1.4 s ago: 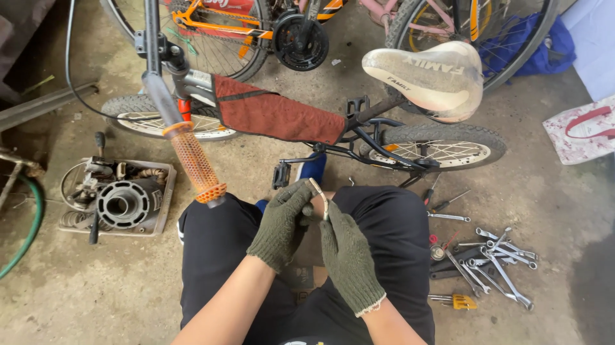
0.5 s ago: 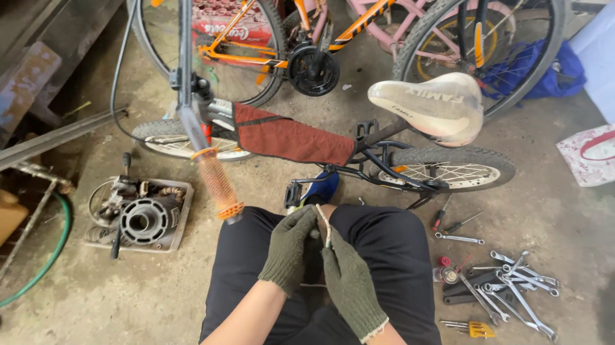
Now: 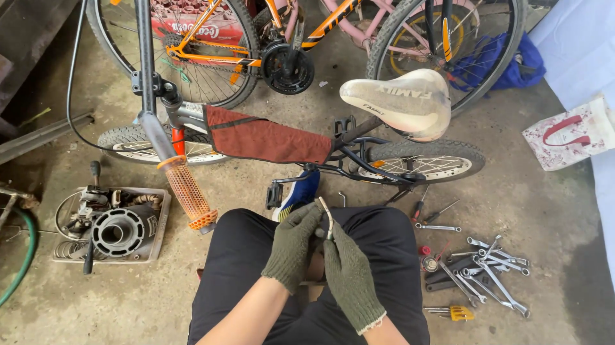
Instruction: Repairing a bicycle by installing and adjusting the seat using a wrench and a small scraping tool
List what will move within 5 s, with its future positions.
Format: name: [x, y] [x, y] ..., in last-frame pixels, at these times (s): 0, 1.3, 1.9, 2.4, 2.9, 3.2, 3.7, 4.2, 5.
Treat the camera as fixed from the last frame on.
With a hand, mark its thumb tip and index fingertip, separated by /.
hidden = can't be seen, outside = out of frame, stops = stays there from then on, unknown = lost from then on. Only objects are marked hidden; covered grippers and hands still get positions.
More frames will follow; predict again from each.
white and green toothbrush: [330, 218] [334, 211] [332, 217] [322, 224] [327, 220] [326, 221] [322, 228] [325, 225] [326, 230]
left hand: [315, 209]/[322, 206] [321, 209]/[329, 202] [319, 214]/[325, 209] [306, 209]/[310, 201] [314, 216]/[322, 213] [312, 216]/[320, 211] [306, 215]/[312, 208] [308, 217]/[317, 212] [307, 225]/[314, 216]
right hand: [326, 249]/[328, 221] [329, 245]/[333, 224] [328, 251]/[331, 228] [321, 256]/[322, 236] [321, 255]/[325, 232] [321, 257]/[322, 234] [318, 260]/[318, 239] [318, 259]/[319, 235] [324, 265]/[325, 236]

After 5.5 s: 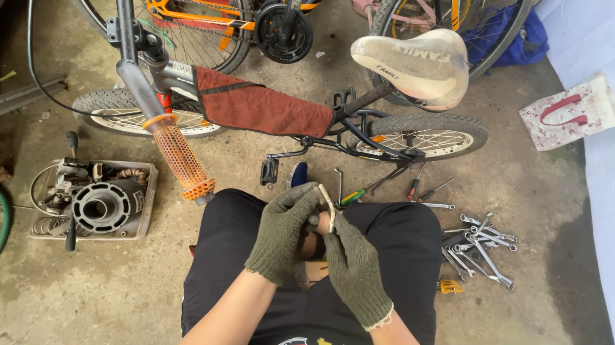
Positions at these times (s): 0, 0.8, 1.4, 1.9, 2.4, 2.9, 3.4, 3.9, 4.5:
white and green toothbrush: [332, 207] [330, 211] [339, 215] [315, 210] [308, 230] [314, 240] [309, 231] [313, 226] [323, 206]
small metal bolt: hidden hidden [301, 213] [309, 217] [317, 221] [323, 224] [314, 209] [304, 197] [311, 198]
left hand: [314, 200]/[322, 190] [305, 199]/[314, 188] [294, 194]/[306, 194] [317, 218]/[327, 213] [311, 204]/[307, 215] [318, 214]/[319, 219] [315, 210]/[318, 214] [292, 204]/[301, 195] [302, 202]/[308, 206]
right hand: [328, 239]/[327, 211] [329, 246]/[330, 218] [341, 239]/[331, 214] [317, 237]/[320, 217] [325, 225]/[331, 210] [319, 226]/[321, 211] [314, 237]/[321, 214] [327, 248]/[321, 239] [329, 230]/[330, 215]

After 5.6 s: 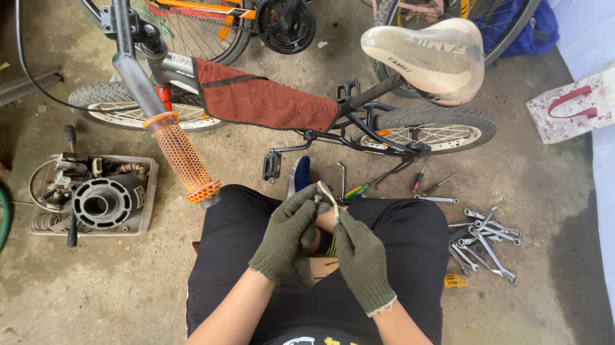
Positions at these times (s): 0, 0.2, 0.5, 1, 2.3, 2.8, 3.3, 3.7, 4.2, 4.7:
white and green toothbrush: [334, 203] [337, 206] [348, 208] [357, 206] [357, 225] [356, 218] [350, 223] [348, 221] [348, 219] [339, 220]
small metal bolt: [318, 198] [320, 193] [332, 197] [339, 194] [337, 211] [327, 210] [334, 229] [332, 226] [337, 223] [323, 207]
left hand: [309, 204]/[317, 187] [315, 201]/[325, 191] [324, 208]/[335, 194] [333, 207]/[344, 192] [331, 225]/[342, 196] [317, 217]/[330, 187] [325, 212]/[344, 209] [321, 212]/[333, 212] [325, 213]/[338, 194] [311, 205]/[316, 181]
right hand: [339, 233]/[341, 214] [340, 238]/[343, 220] [346, 240]/[350, 218] [357, 242]/[361, 217] [358, 255]/[351, 233] [363, 253]/[363, 227] [360, 259]/[358, 234] [352, 258]/[351, 233] [349, 257]/[350, 231] [341, 257]/[345, 233]

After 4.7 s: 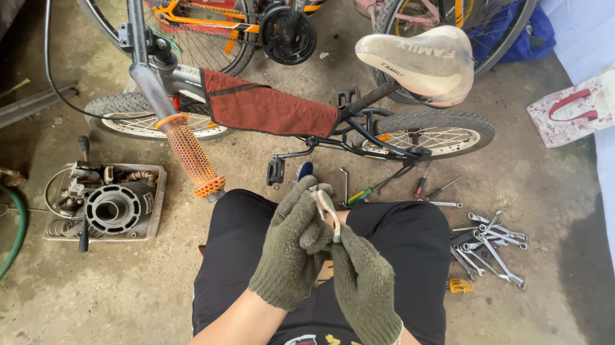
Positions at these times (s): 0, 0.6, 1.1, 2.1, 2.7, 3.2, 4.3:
white and green toothbrush: [334, 217] [337, 209] [338, 211] [346, 208] [344, 211] [341, 208] [353, 219]
small metal bolt: [319, 204] [326, 205] [318, 191] [332, 193] [333, 201] [331, 200] [337, 201]
left hand: [306, 201]/[312, 180] [313, 197]/[322, 184] [310, 189]/[316, 172] [320, 192]/[326, 174] [320, 196]/[329, 180] [318, 192]/[328, 176] [325, 199]/[336, 184]

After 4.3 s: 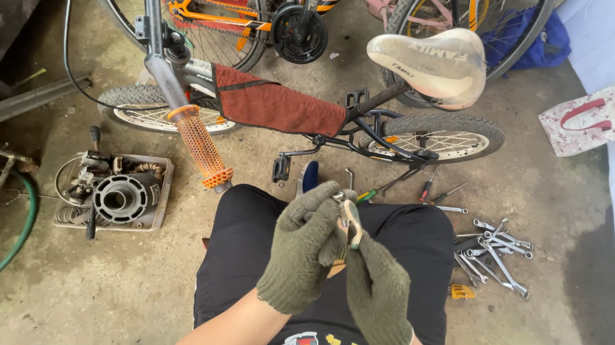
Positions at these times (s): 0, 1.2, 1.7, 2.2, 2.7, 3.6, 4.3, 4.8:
white and green toothbrush: [357, 225] [359, 235] [356, 229] [352, 220] [369, 206] [393, 181] [350, 221] [360, 211]
small metal bolt: [341, 207] [346, 220] [342, 211] [336, 202] [336, 206] [353, 216] [338, 195] [340, 201]
left hand: [329, 205]/[341, 190] [334, 220]/[342, 199] [329, 210]/[339, 193] [322, 202]/[331, 183] [321, 202]/[330, 184] [349, 233]/[363, 222] [323, 203]/[341, 220] [327, 204]/[333, 230]
right hand: [351, 257]/[354, 236] [351, 267]/[355, 247] [350, 262]/[354, 240] [349, 255]/[350, 232] [338, 245]/[341, 222] [366, 219]/[361, 203] [365, 237]/[361, 220] [370, 236]/[365, 219]

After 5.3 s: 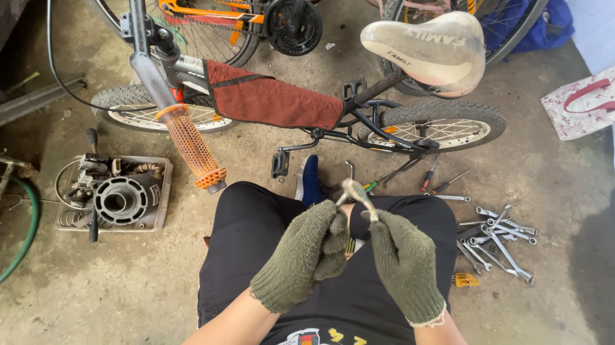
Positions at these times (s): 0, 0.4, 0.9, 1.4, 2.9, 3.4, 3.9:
white and green toothbrush: [366, 202] [370, 216] [364, 212] [363, 226] [351, 222] [352, 219] [351, 214]
small metal bolt: [342, 198] [346, 207] [343, 206] [355, 203] [338, 194] [334, 195] [328, 190]
left hand: [327, 204]/[331, 230] [333, 210]/[336, 233] [335, 203]/[342, 230] [339, 207]/[351, 231] [331, 210]/[349, 199] [337, 215]/[356, 205] [333, 208]/[346, 214]
right hand: [370, 231]/[366, 218] [375, 241]/[372, 227] [371, 235]/[366, 219] [374, 243]/[370, 229] [350, 254]/[347, 240] [351, 253]/[347, 241] [353, 253]/[347, 247]

